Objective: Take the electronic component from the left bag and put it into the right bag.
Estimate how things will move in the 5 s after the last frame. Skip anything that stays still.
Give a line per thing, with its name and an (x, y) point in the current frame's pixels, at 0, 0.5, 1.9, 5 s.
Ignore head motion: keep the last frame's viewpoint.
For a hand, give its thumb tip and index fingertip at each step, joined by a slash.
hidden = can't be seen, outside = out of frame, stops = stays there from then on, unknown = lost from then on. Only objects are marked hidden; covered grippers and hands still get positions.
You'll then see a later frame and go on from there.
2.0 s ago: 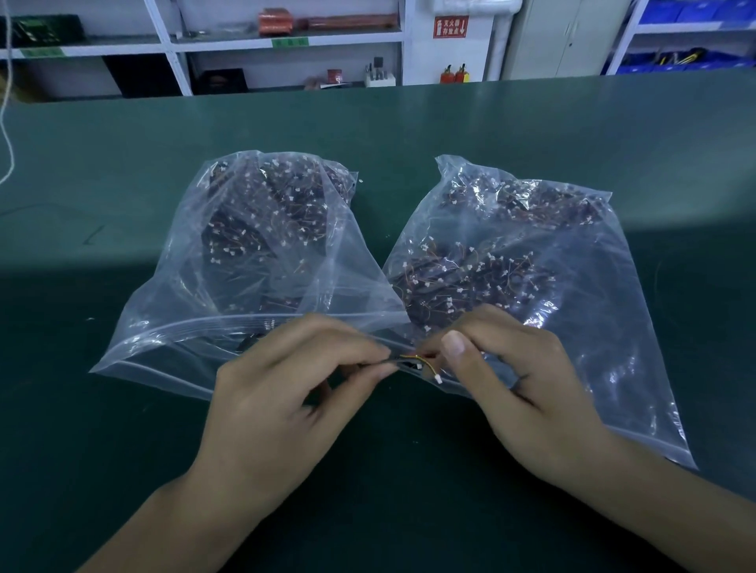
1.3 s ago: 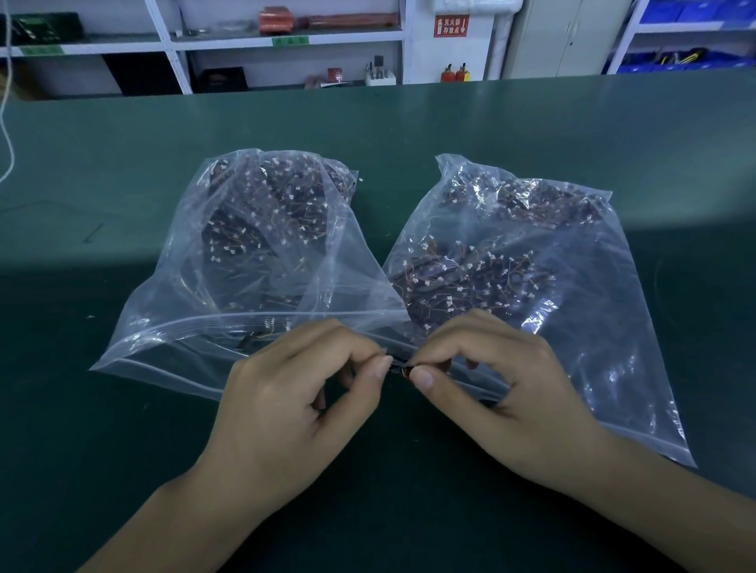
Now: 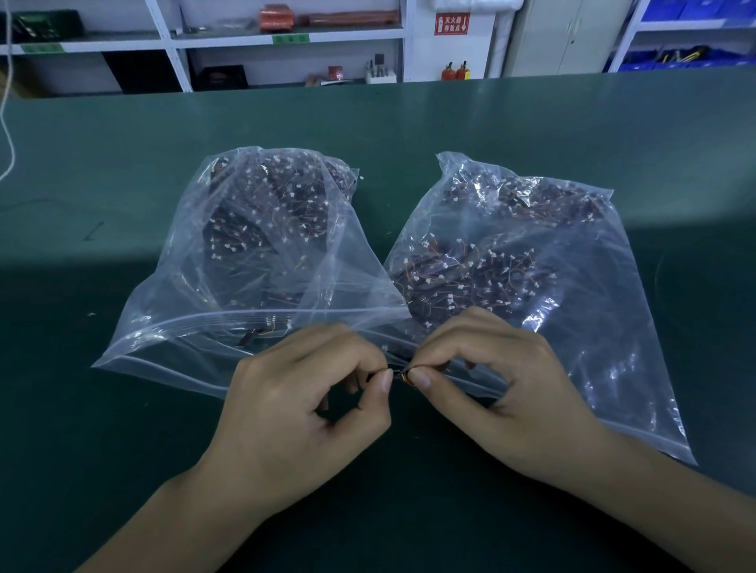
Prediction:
small black circuit board with wires: (399, 373) (399, 378) (406, 352) hidden
left hand: (378, 366)/(367, 389) (378, 370)/(367, 391) (375, 365)/(394, 356) unknown
right hand: (415, 365)/(415, 374) (415, 370)/(418, 381) (446, 358)/(422, 354) (433, 337)/(423, 358)

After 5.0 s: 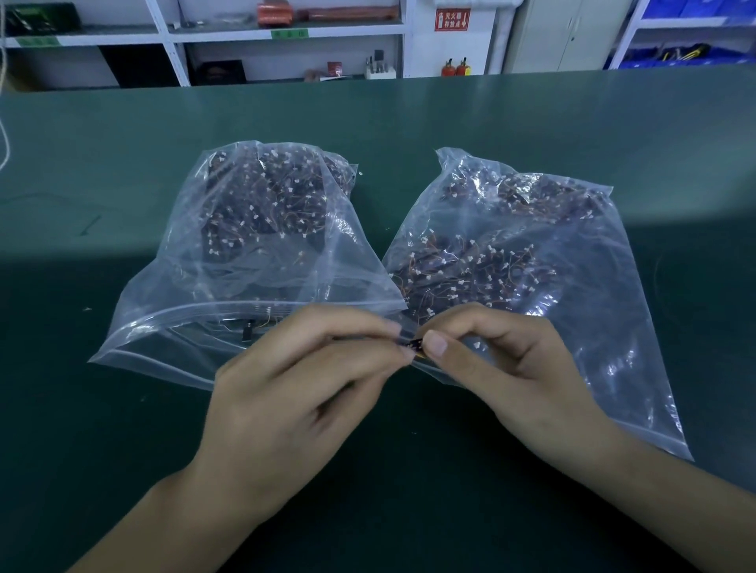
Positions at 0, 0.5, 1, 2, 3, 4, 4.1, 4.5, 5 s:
small black circuit board with wires: (416, 346) (405, 358) (404, 368) (399, 372) (405, 345) (412, 357) stops
right hand: (432, 333)/(422, 354) (421, 351)/(415, 362) (419, 357)/(415, 373) (417, 360)/(413, 376) (453, 334)/(426, 343) (449, 339)/(430, 358) (450, 338)/(428, 358) (453, 339)/(429, 360) (451, 344)/(428, 363)

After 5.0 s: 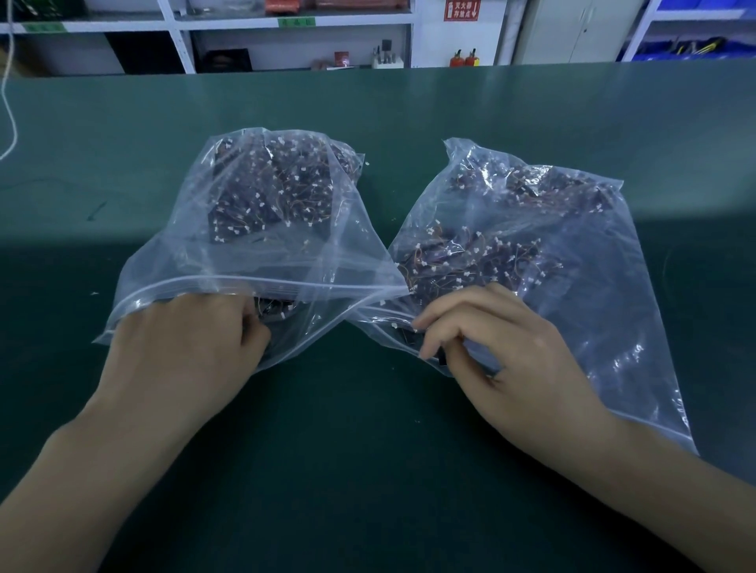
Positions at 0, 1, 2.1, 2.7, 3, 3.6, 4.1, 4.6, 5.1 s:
small black circuit board with wires: hidden (404, 365) (408, 356) (407, 358) (407, 357) (406, 359) (424, 341) (428, 345) hidden
left hand: (254, 316)/(236, 331) (383, 385)/(370, 398) (386, 358)/(368, 387) (383, 360)/(368, 388) (383, 359)/(368, 387) (383, 356)/(377, 381) (378, 345)/(388, 351) (399, 347)/(393, 345) (273, 289)/(255, 327)
right hand: (457, 334)/(433, 352) (418, 358)/(411, 361) (426, 346)/(421, 362) (425, 348)/(422, 363) (424, 347)/(422, 363) (424, 350)/(422, 364) (467, 334)/(436, 310) (460, 340)/(435, 334) (451, 351)/(432, 341)

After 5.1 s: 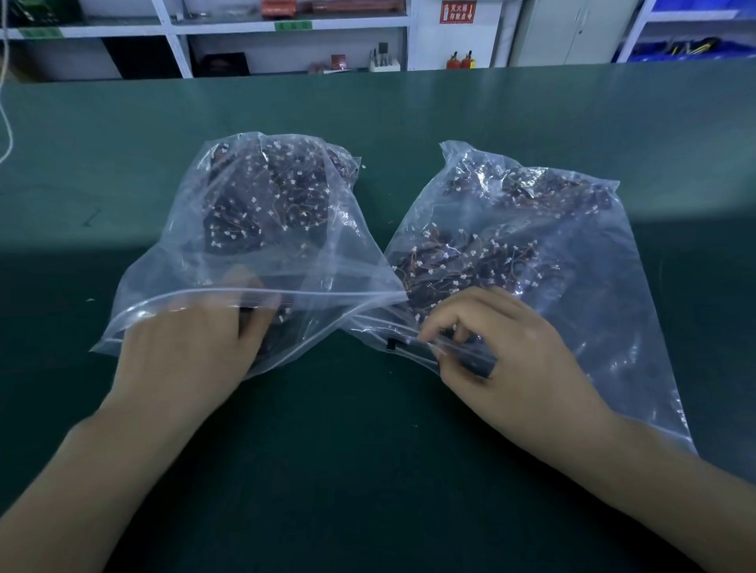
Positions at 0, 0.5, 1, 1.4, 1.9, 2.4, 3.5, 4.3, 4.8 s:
small black circuit board with wires: hidden hidden hidden (389, 330) (429, 346) (422, 349) (405, 361) stops
left hand: (269, 294)/(252, 332) (283, 304)/(258, 327) (293, 297)/(284, 310) (357, 323)/(350, 329) (400, 352)/(373, 360) (386, 344)/(386, 368) (377, 353)/(358, 386) stops
right hand: (448, 354)/(429, 344) (433, 363)/(422, 342) (410, 381)/(416, 337) (405, 377)/(402, 312) (425, 357)/(417, 358) (428, 350)/(396, 333) (421, 352)/(407, 369) stops

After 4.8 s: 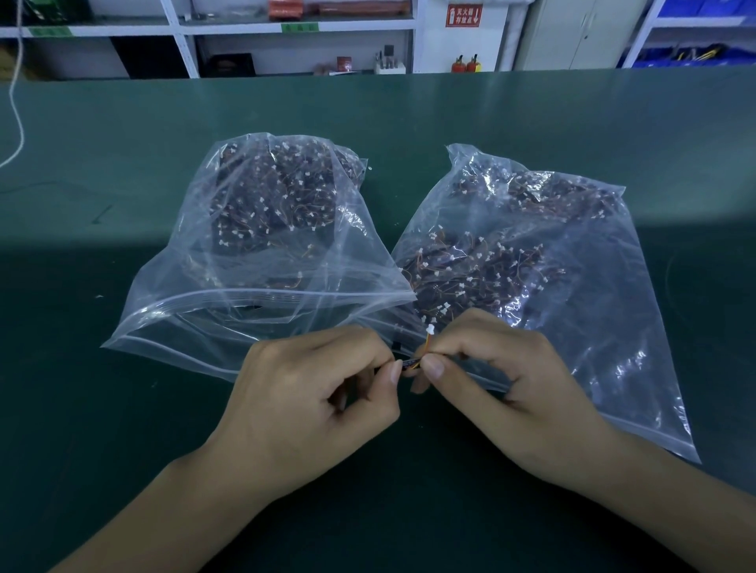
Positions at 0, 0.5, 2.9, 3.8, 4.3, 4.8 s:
small black circuit board with wires: hidden hidden (291, 301) (418, 344) (422, 348) (422, 350)
left hand: (385, 356)/(366, 388) (379, 336)/(378, 357) (344, 309)/(345, 307) (399, 349)/(404, 343) (404, 354)/(398, 350) (404, 355)/(398, 351)
right hand: (425, 352)/(418, 374) (425, 359)/(414, 345) (419, 375)/(427, 333) (435, 343)/(427, 343) (434, 349)/(437, 335) (433, 345)/(440, 338)

